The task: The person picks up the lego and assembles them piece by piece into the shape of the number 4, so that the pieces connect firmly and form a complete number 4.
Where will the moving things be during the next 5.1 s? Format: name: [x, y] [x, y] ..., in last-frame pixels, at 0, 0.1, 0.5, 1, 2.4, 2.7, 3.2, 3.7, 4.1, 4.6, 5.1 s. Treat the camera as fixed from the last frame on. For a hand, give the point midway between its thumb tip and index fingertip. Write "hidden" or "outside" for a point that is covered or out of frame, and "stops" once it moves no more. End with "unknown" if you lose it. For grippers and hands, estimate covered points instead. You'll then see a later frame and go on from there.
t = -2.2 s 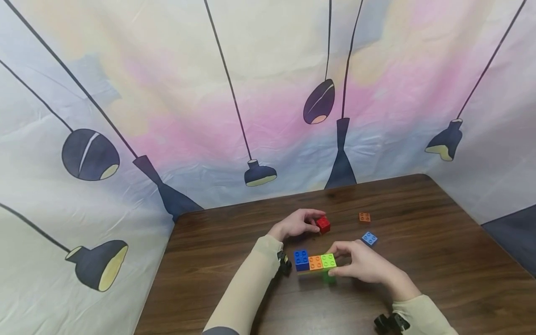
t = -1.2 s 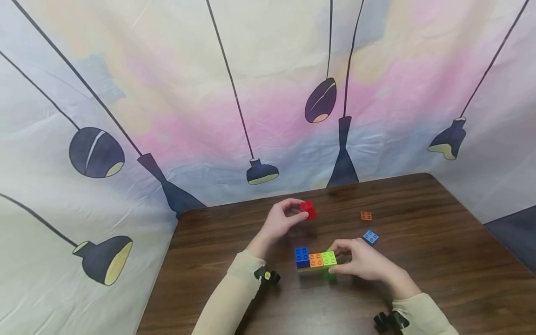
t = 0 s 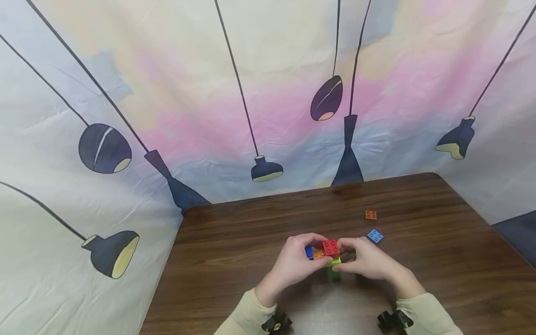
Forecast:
left hand: [326, 253] [326, 254] [327, 256] [327, 255] [326, 256] [326, 255] [303, 259] [300, 263] stops

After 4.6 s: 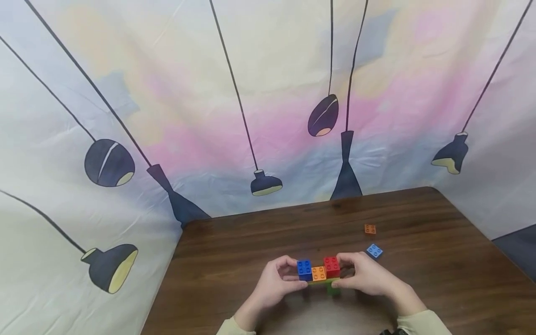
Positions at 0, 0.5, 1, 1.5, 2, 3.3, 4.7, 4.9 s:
light blue lego brick: [374, 251] [374, 251] [374, 251] [374, 251] [375, 250] [338, 235] [311, 259] [311, 261]
right hand: [326, 279] [326, 277] [337, 266] [371, 245] [368, 250] [333, 238] [305, 263] [305, 264]

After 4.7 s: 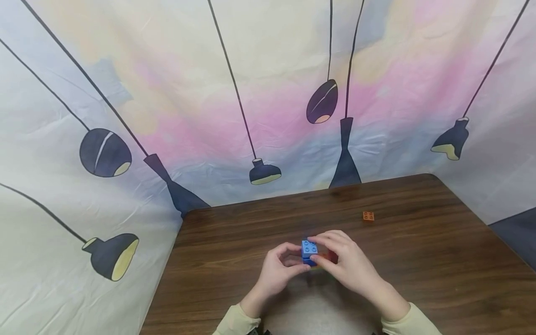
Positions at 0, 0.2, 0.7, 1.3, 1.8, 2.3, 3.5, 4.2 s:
green, orange and blue lego assembly: [310, 262] [310, 262] [311, 262] [311, 262] [311, 262] [312, 263] [324, 261] [323, 261]
right hand: [303, 251] [303, 252] [302, 254] [304, 253] [304, 254] [304, 256] [318, 238] [375, 217]

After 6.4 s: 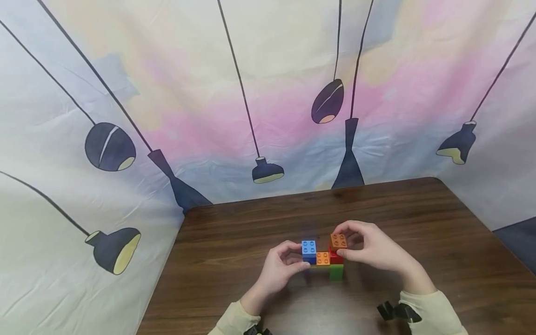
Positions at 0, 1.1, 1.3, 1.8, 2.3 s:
red lego brick: [336, 256] [336, 258] [336, 258] [330, 247] [321, 238]
light blue lego brick: [309, 248] [309, 249] [309, 249] [303, 237] [298, 230]
brownish orange lego brick: [338, 241] [336, 246] [336, 246] [327, 233] [319, 226]
green, orange and blue lego assembly: [323, 262] [323, 262] [323, 261] [320, 259] [317, 252]
left hand: [301, 258] [301, 259] [301, 259] [297, 251] [291, 248]
right hand: [331, 246] [330, 254] [330, 253] [325, 259] [321, 248]

